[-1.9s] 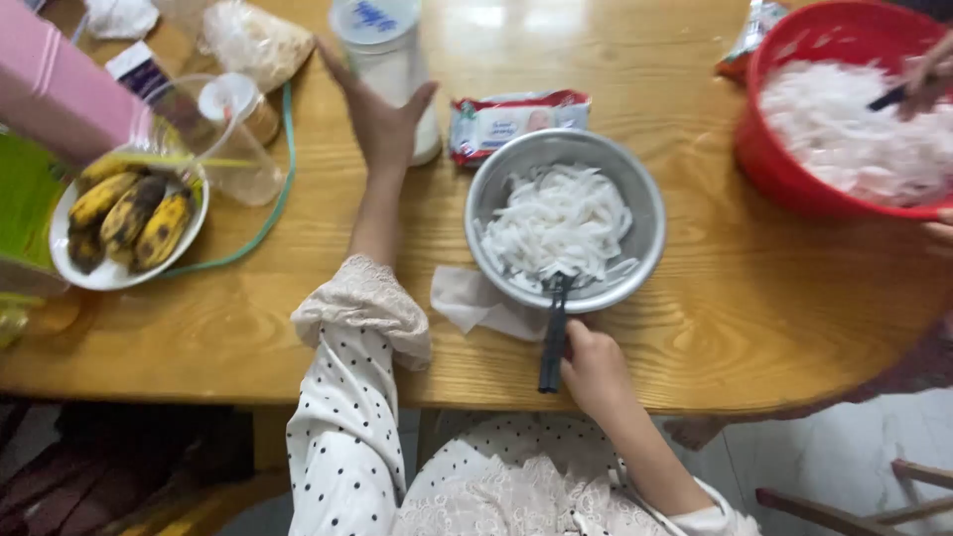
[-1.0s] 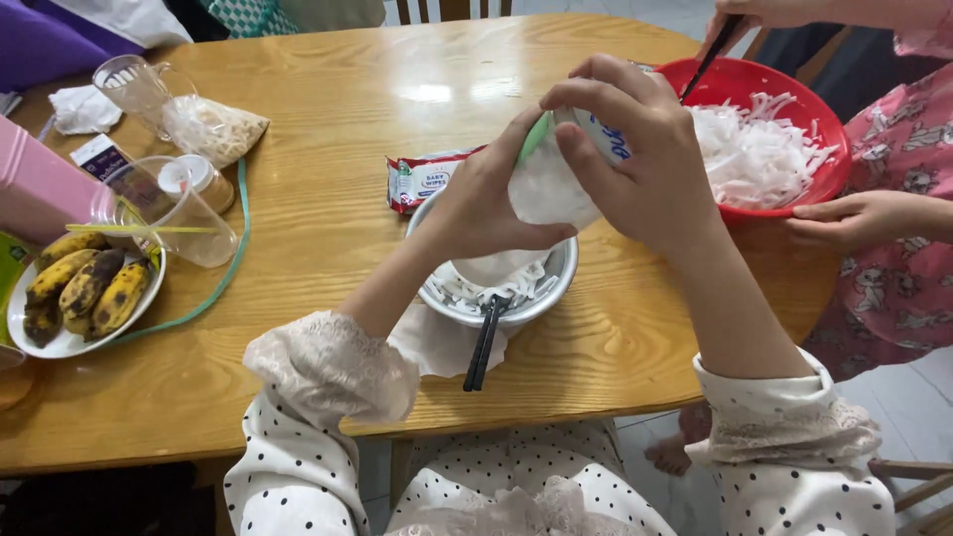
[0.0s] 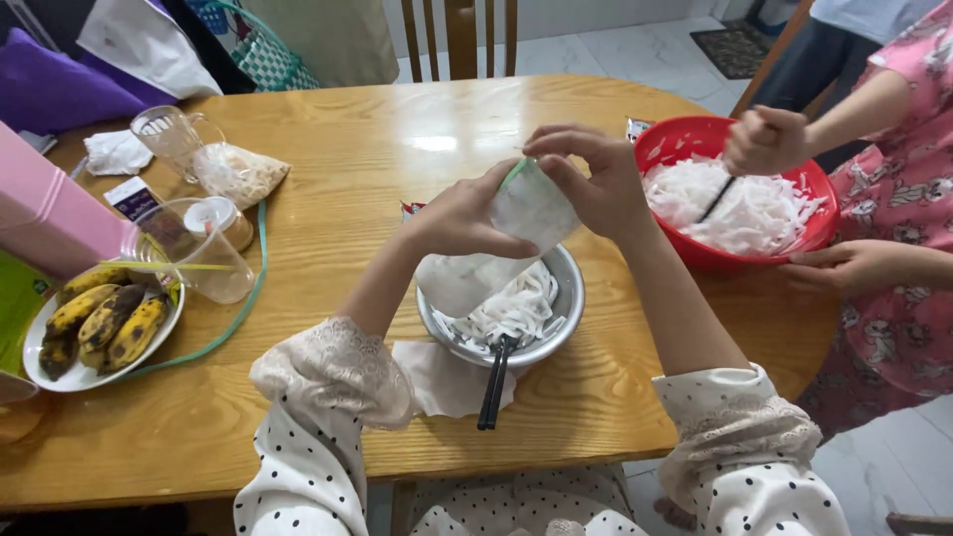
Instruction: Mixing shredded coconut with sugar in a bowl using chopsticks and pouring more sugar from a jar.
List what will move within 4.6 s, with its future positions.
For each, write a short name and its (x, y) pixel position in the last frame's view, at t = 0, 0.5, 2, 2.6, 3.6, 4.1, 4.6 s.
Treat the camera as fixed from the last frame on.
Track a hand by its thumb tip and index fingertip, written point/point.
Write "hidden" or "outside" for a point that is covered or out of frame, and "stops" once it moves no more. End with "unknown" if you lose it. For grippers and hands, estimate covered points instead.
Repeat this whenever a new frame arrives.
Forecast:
clear plastic sugar jar: (503, 232) (472, 259) (442, 272) (503, 258) (560, 228) (551, 241) (600, 259)
round jar lid with blue writing: (566, 176) (534, 186) hidden (628, 316) stops
long grey spoon: hidden hidden hidden (506, 271) (525, 200) (473, 205) (443, 212)
left hand: (538, 257)/(525, 160) (477, 222)/(496, 211) (401, 269)/(445, 225) (515, 325)/(455, 206) (520, 193)/(509, 191) (483, 206)/(481, 233) (400, 181)/(405, 208)
right hand: (537, 156)/(527, 153) (544, 186)/(523, 110) unknown

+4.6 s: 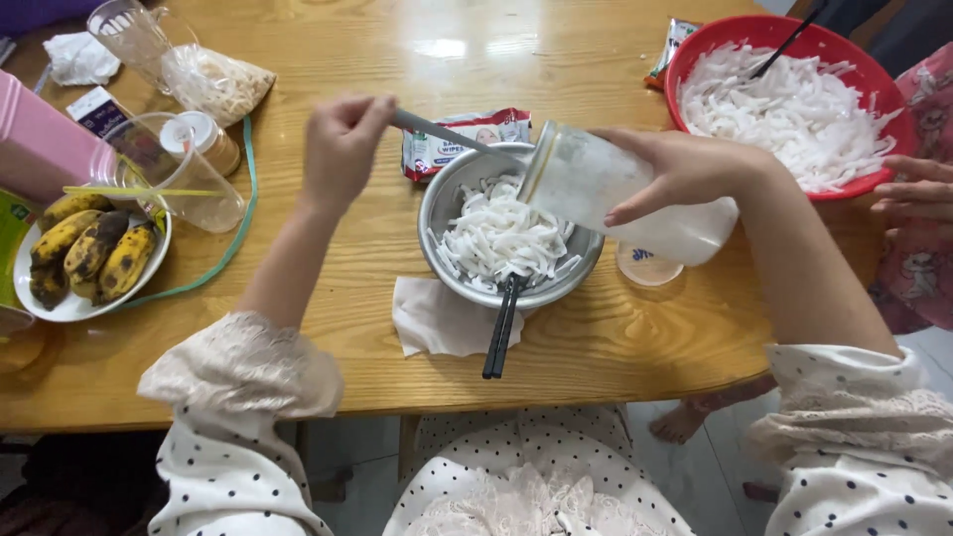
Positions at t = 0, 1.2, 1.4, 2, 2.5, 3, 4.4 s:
clear plastic sugar jar: (628, 197) (542, 190) (588, 199) (600, 193) (584, 187) (636, 196) (529, 161)
round jar lid with blue writing: (649, 259) (649, 259) (649, 259) (649, 259) (649, 259) (649, 259) (673, 190)
long grey spoon: (447, 136) (410, 166) (406, 169) (488, 153) (482, 156) (442, 181) hidden
right hand: (608, 222)/(590, 128) (556, 241)/(542, 136) (593, 241)/(571, 142) (598, 237)/(564, 131) (579, 229)/(545, 127) (625, 234)/(604, 134) (635, 242)/(687, 133)

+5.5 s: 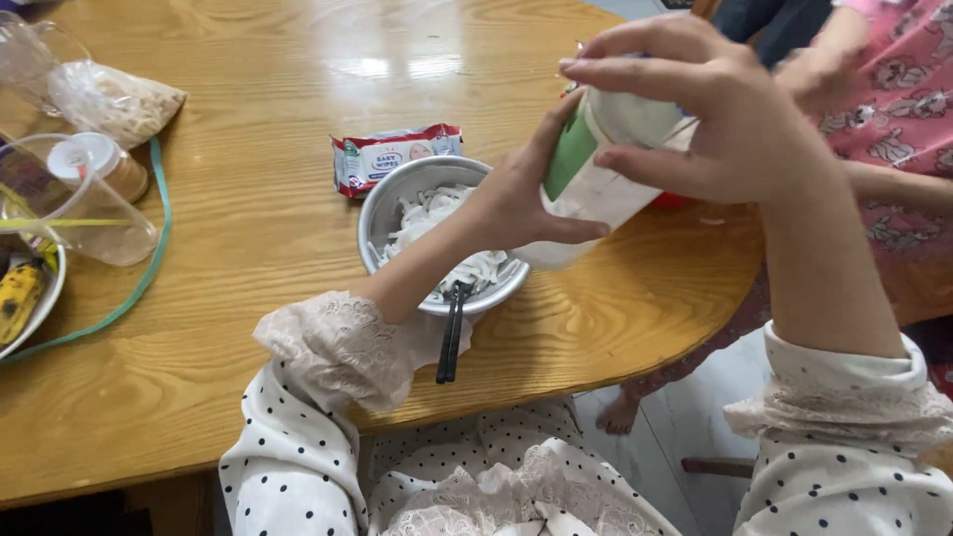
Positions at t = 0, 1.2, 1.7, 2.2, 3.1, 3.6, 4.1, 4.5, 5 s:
clear plastic sugar jar: (599, 171) (602, 186) (569, 135) stops
round jar lid with blue writing: (637, 101) (636, 136) (590, 89) stops
pair of black chopsticks: (453, 332) (453, 332) (377, 309) (433, 286) (365, 244) (366, 260) (381, 232) (368, 259) (376, 284)
metal bowl of shredded coconut: (444, 235) (444, 235) (444, 235) (458, 224) stops
left hand: (604, 230)/(581, 86) (462, 352)/(446, 272) (412, 305)/(418, 296) (451, 274)/(465, 272) (382, 227)/(390, 203) (374, 235)/(401, 209) (395, 216)/(402, 198) (379, 235)/(395, 214) (413, 266)/(426, 247)
right hand: (600, 152)/(575, 67) (591, 145)/(596, 109) (576, 164)/(560, 144) (536, 208)/(520, 192) (533, 225)/(527, 197) (532, 231)/(529, 201) (531, 226)/(526, 201) (534, 236)/(527, 216) (539, 227)/(530, 201)

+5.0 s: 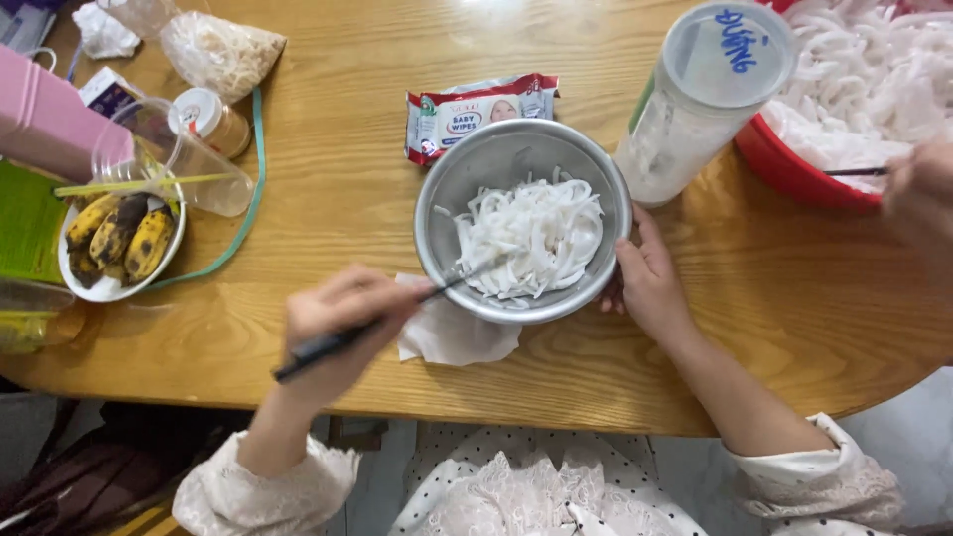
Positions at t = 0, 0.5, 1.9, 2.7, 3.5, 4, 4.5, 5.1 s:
pair of black chopsticks: (380, 320) (502, 288) (471, 299) (406, 242) (468, 325) (520, 328) (442, 247) (391, 264)
metal bowl of shredded coconut: (523, 220) (526, 215) (535, 239) (531, 239) stops
left hand: (423, 305)/(436, 289) (509, 293)/(534, 282) (484, 303)/(501, 305) (414, 216)/(424, 192) (489, 312)/(521, 289) (535, 346)/(561, 324) (448, 242)/(459, 218) (396, 239)/(400, 206)
right hand: (624, 238)/(622, 198) (621, 252)/(626, 208) (640, 222)/(619, 179) (631, 235)/(621, 194) (629, 243)/(618, 193) stops

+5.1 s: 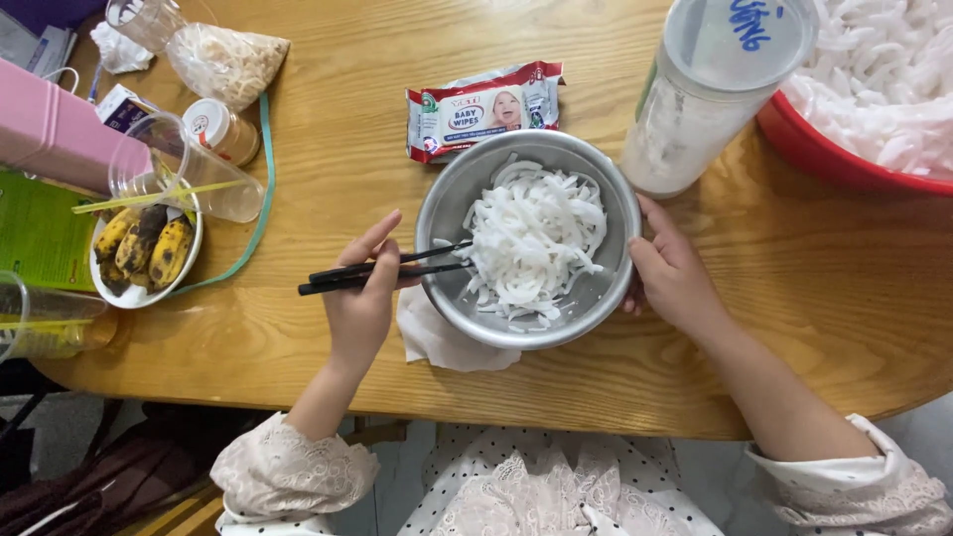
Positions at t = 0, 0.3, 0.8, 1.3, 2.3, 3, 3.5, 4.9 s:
pair of black chopsticks: (387, 271) (409, 253) (412, 243) (412, 302) (450, 285) (399, 239) (392, 230) (403, 257)
left hand: (392, 246)/(395, 212) (406, 230)/(405, 198) (409, 217)/(405, 180) (442, 299)/(462, 280) (470, 291)/(489, 280) (405, 213)/(408, 184) (389, 201)/(383, 167) (417, 235)/(426, 206)
right hand: (633, 242)/(623, 192) (634, 241)/(625, 190) (635, 235)/(624, 186) (638, 231)/(626, 185) (644, 235)/(630, 188) (638, 234)/(627, 187) (611, 276)/(619, 227) (636, 326)/(630, 313)

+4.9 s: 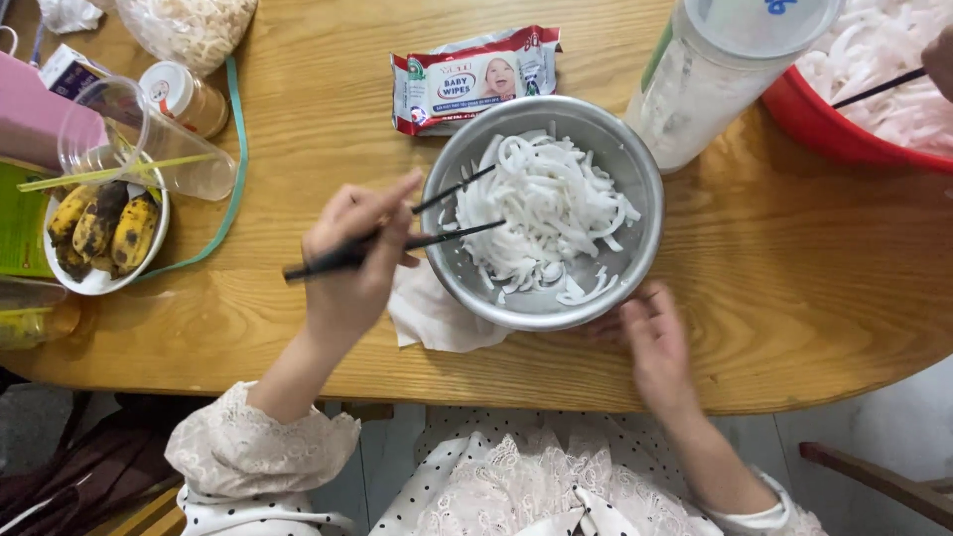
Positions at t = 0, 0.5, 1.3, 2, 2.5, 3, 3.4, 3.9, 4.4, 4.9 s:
pair of black chopsticks: (395, 240) (442, 213) (514, 376) (396, 236) (439, 221) (431, 358) (512, 317) (455, 277) (411, 243) (469, 231)
metal bowl of shredded coconut: (542, 213) (544, 220) (557, 227) (558, 231) (551, 233) (554, 226) (559, 226) stops
left hand: (409, 216)/(419, 184) (441, 183)/(446, 148) (538, 369)/(566, 367) (422, 209)/(436, 177) (442, 196)/(451, 165) (495, 347)/(515, 322) (526, 317)/(541, 309) (477, 265)/(497, 248) (427, 220)/(435, 193) (487, 211)/(488, 166)
right hand: (634, 307)/(627, 294) (609, 322)/(645, 275) (575, 346)/(572, 330) (651, 313)/(634, 314) (620, 322)/(607, 320) (630, 330)/(602, 333) (625, 324)/(610, 337) (621, 329)/(605, 345) (662, 286)/(646, 292) (657, 292)/(641, 301)

